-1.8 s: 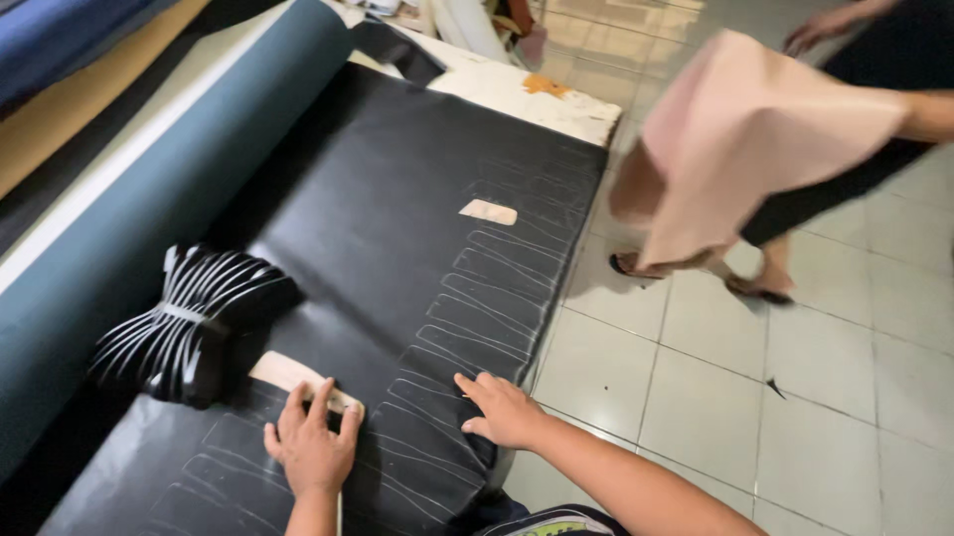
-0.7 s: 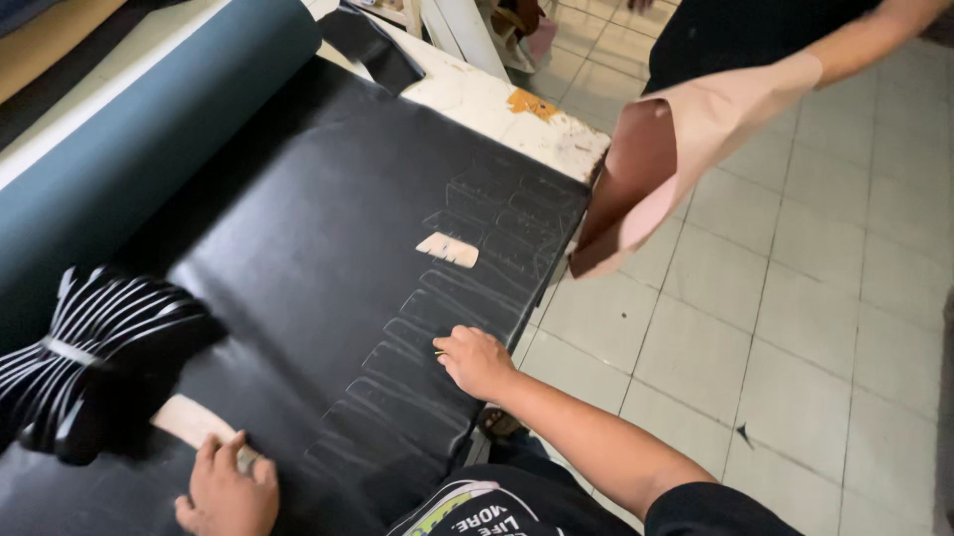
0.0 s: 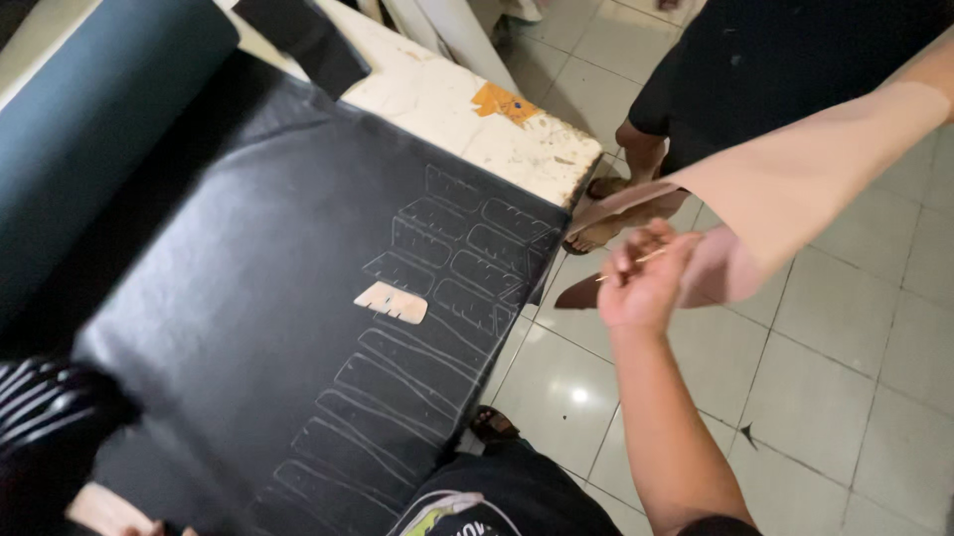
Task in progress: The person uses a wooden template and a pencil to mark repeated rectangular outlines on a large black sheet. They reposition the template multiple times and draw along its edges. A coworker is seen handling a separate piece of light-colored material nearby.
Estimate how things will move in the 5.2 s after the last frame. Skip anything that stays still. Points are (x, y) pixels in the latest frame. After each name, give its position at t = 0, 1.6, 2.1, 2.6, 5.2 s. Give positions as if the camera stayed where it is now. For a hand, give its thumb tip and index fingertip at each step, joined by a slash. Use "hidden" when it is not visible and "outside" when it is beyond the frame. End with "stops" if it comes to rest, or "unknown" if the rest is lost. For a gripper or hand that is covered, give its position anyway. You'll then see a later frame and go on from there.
long tapered wooden template: (112, 514) hidden hidden (128, 488) (128, 488)
thin marking pencil: (638, 262) (502, 338) hidden hidden hidden
right hand: (697, 237)/(656, 225) (484, 340)/(494, 317) (485, 329)/(493, 311) (437, 309)/(438, 282) (420, 391)/(426, 357)

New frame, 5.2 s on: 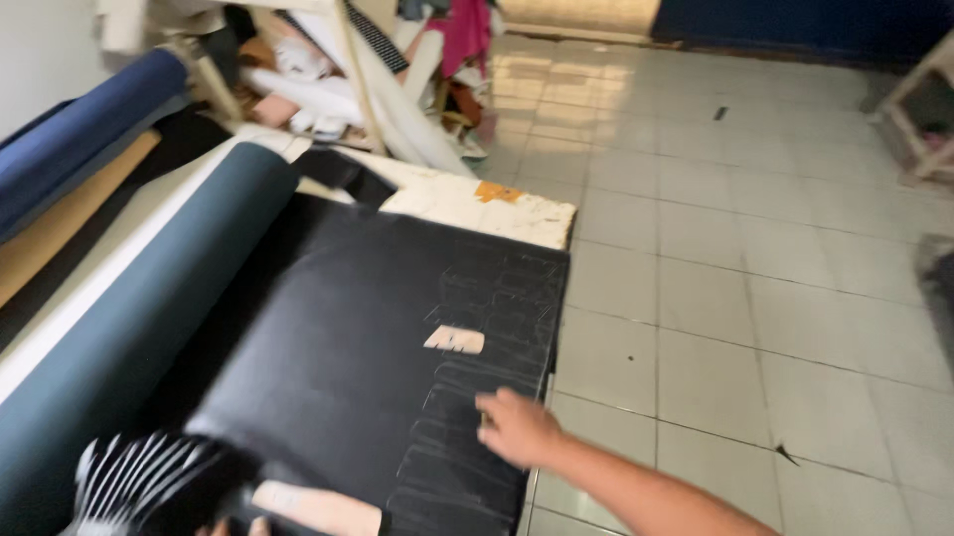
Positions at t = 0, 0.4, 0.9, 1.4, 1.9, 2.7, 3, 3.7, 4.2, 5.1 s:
thin marking pencil: hidden hidden (449, 452) (435, 471) hidden hidden hidden hidden hidden (314, 138)
teal-backed roll of black sheet: (142, 320) (142, 320) (142, 320) outside outside (70, 367) (67, 402) stops
tied bundle of black-and-white soles: (142, 491) (142, 491) (142, 491) (142, 491) (112, 519) (87, 509) stops
left hand: (253, 488)/(202, 507) outside outside outside outside outside outside outside outside (388, 285)/(355, 279)
right hand: (484, 432)/(480, 405) (455, 297)/(447, 281) (436, 465)/(425, 427) (424, 489)/(411, 449) (189, 520)/(184, 502) (349, 99)/(359, 63) (433, 419)/(428, 394) (442, 439)/(438, 410) (373, 269)/(371, 265) (313, 141)/(303, 124)

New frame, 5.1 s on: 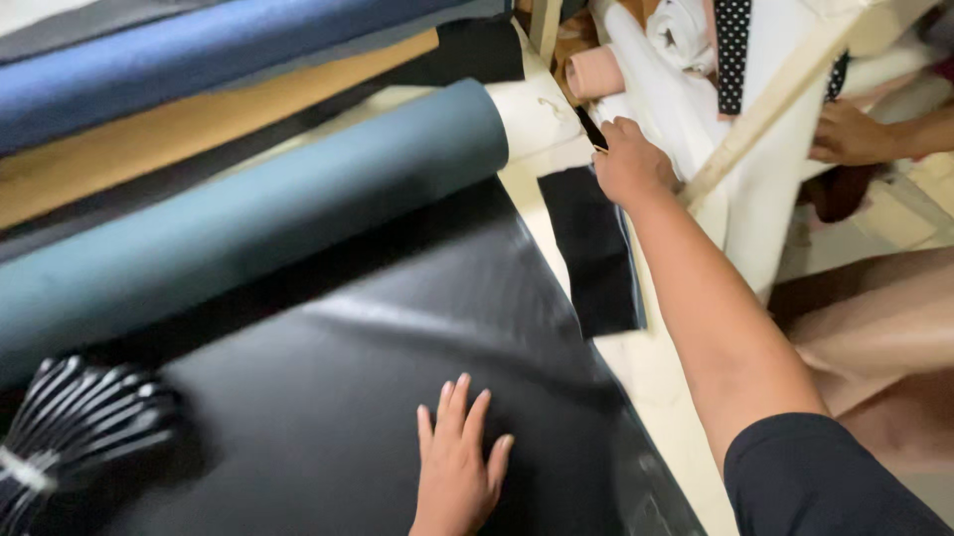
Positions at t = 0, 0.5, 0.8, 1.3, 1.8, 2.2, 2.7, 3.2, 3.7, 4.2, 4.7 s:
thin marking pencil: (601, 150) (590, 109) hidden hidden hidden hidden hidden hidden hidden hidden hidden
small roll of pink material: (595, 73) (591, 77) (596, 81) (593, 81) (593, 83) (613, 102) (606, 93) (606, 93) (606, 93) (606, 93) hidden
left hand: (505, 440)/(478, 395) (508, 412)/(473, 356) (506, 412)/(472, 356) (496, 422)/(463, 364) (503, 428)/(469, 369) (505, 410)/(474, 355) (501, 401)/(474, 349) (501, 387)/(474, 337) outside outside outside
right hand: (596, 155)/(603, 122) (587, 121)/(599, 77) (592, 138)/(605, 97) (589, 125)/(587, 91) (577, 89)/(578, 85) (629, 121)/(629, 121) (592, 181)/(591, 181) outside (589, 522)/(594, 489) (477, 319)/(482, 298) outside

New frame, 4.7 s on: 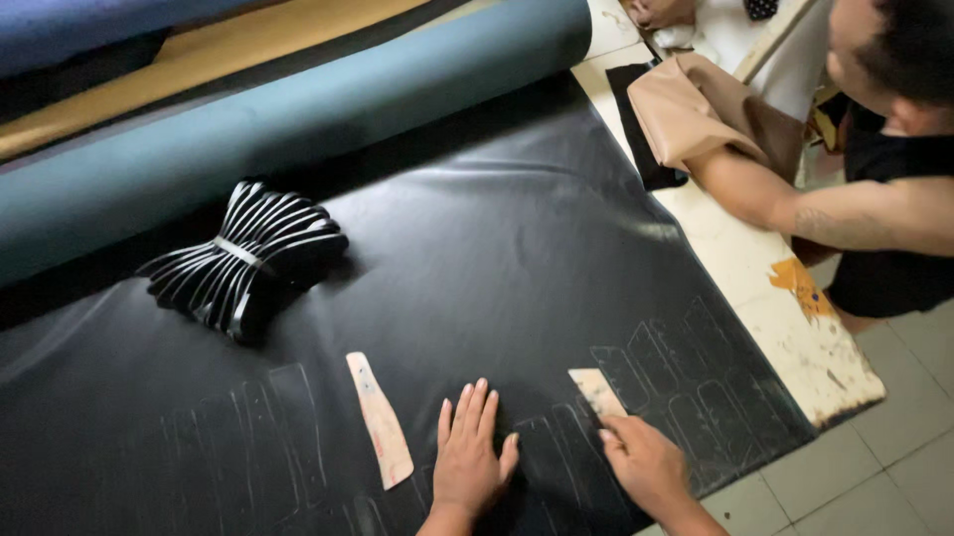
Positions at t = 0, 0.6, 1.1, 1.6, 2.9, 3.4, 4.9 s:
long tapered wooden template: (380, 420) (380, 420) (380, 420) (380, 420) (380, 420) (380, 420) (345, 408)
thin marking pencil: hidden hidden (624, 430) (537, 398) (532, 398) hidden hidden
left hand: (511, 439)/(490, 394) (512, 432)/(492, 387) (515, 436)/(494, 390) (504, 441)/(494, 401) (397, 482)/(369, 437) (402, 483)/(373, 438) (348, 454)/(330, 413)
right hand: (605, 433)/(606, 420) (619, 432)/(623, 420) (621, 435)/(625, 422) (533, 400)/(540, 389) (529, 401)/(535, 394) (535, 398)/(540, 389) (366, 460)/(382, 411)

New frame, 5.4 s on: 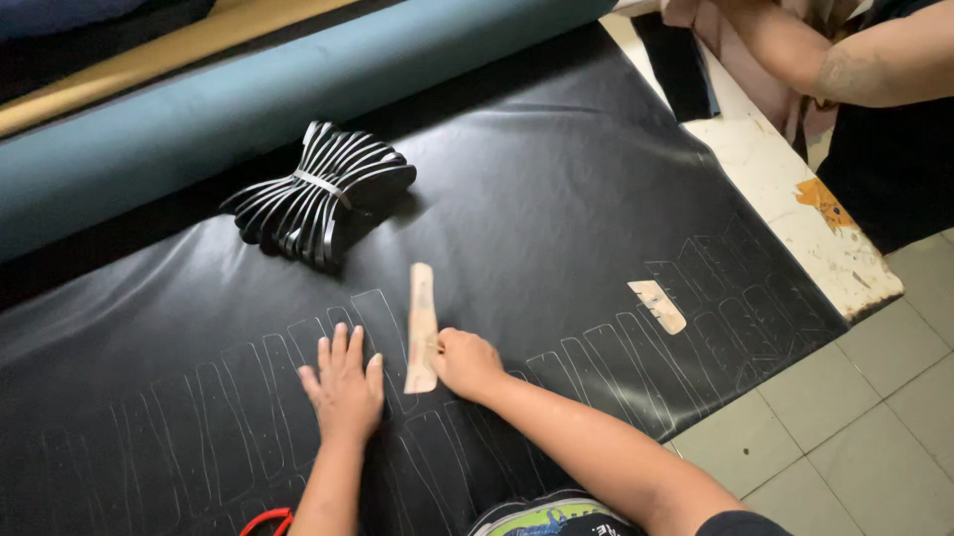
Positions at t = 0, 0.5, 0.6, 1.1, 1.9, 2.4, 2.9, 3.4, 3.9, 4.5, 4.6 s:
long tapered wooden template: (422, 329) (438, 320) (439, 320) (440, 320) (439, 320) (439, 319) (439, 318) (448, 303) (489, 299) (489, 307) (495, 306)
thin marking pencil: hidden hidden hidden hidden hidden hidden hidden hidden hidden (851, 448) (871, 448)
left hand: (379, 360)/(358, 330) (371, 362)/(346, 334) (370, 363)/(346, 337) (368, 366)/(345, 340) (368, 366)/(345, 340) (369, 367)/(346, 340) (370, 368)/(346, 340) (456, 353)/(437, 320) (489, 346)/(478, 310) (477, 336)/(464, 321) (470, 336)/(462, 328)
right hand: (432, 352)/(442, 348) (453, 343)/(458, 334) (453, 340)/(458, 334) (453, 330)/(456, 339) (452, 330)/(454, 339) (452, 331)/(455, 340) (451, 331)/(455, 339) (461, 334)/(470, 328) (703, 482)/(694, 482) (859, 446)/(840, 442) (884, 448)/(863, 445)

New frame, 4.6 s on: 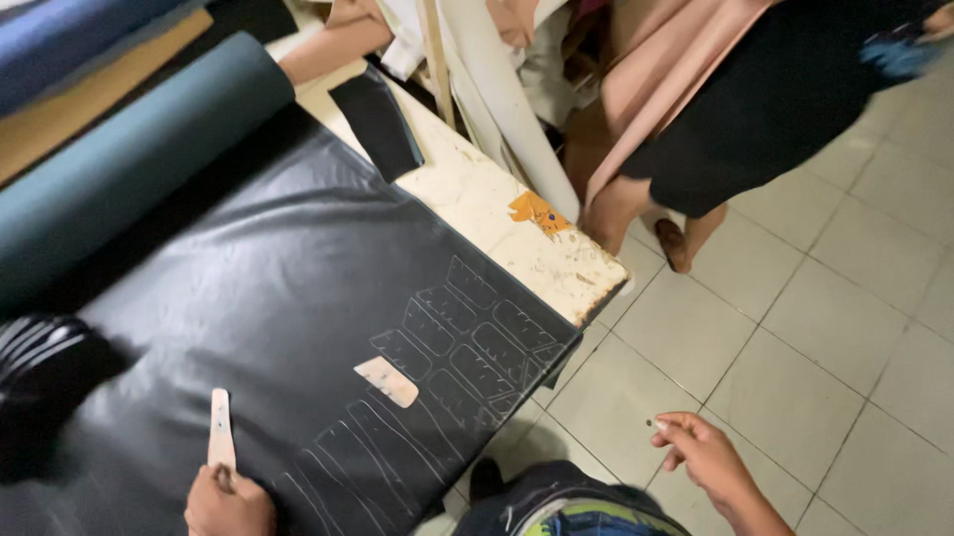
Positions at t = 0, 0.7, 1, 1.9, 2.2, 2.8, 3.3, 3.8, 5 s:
long tapered wooden template: (222, 439) (385, 360) (383, 359) (382, 378) stops
short notched template: (386, 381) (438, 359) (436, 367) (436, 381) stops
thin marking pencil: (657, 426) (705, 348) hidden hidden hidden hidden hidden hidden hidden
long white roll of material: (507, 104) (507, 104) (507, 104) (486, 67) (478, 63) (466, 62) stops
crumpled peach fabric piece: hidden hidden hidden (504, 32) (504, 32) (497, 40) (499, 42) outside (478, 4)
left hand: (222, 471)/(214, 465) (424, 365)/(371, 378) (422, 377)/(371, 392) (549, 330)/(513, 337) (550, 345)/(516, 356) (533, 330)/(494, 352) (532, 330)/(495, 348) (532, 336)/(496, 354) (519, 286)/(484, 296)
right hand: (663, 424)/(655, 423) (709, 346)/(699, 347) (686, 309)/(681, 313) (470, 100)/(471, 79) (471, 104)/(468, 86) (491, 77)/(489, 72) (480, 91)/(490, 85) outside outside

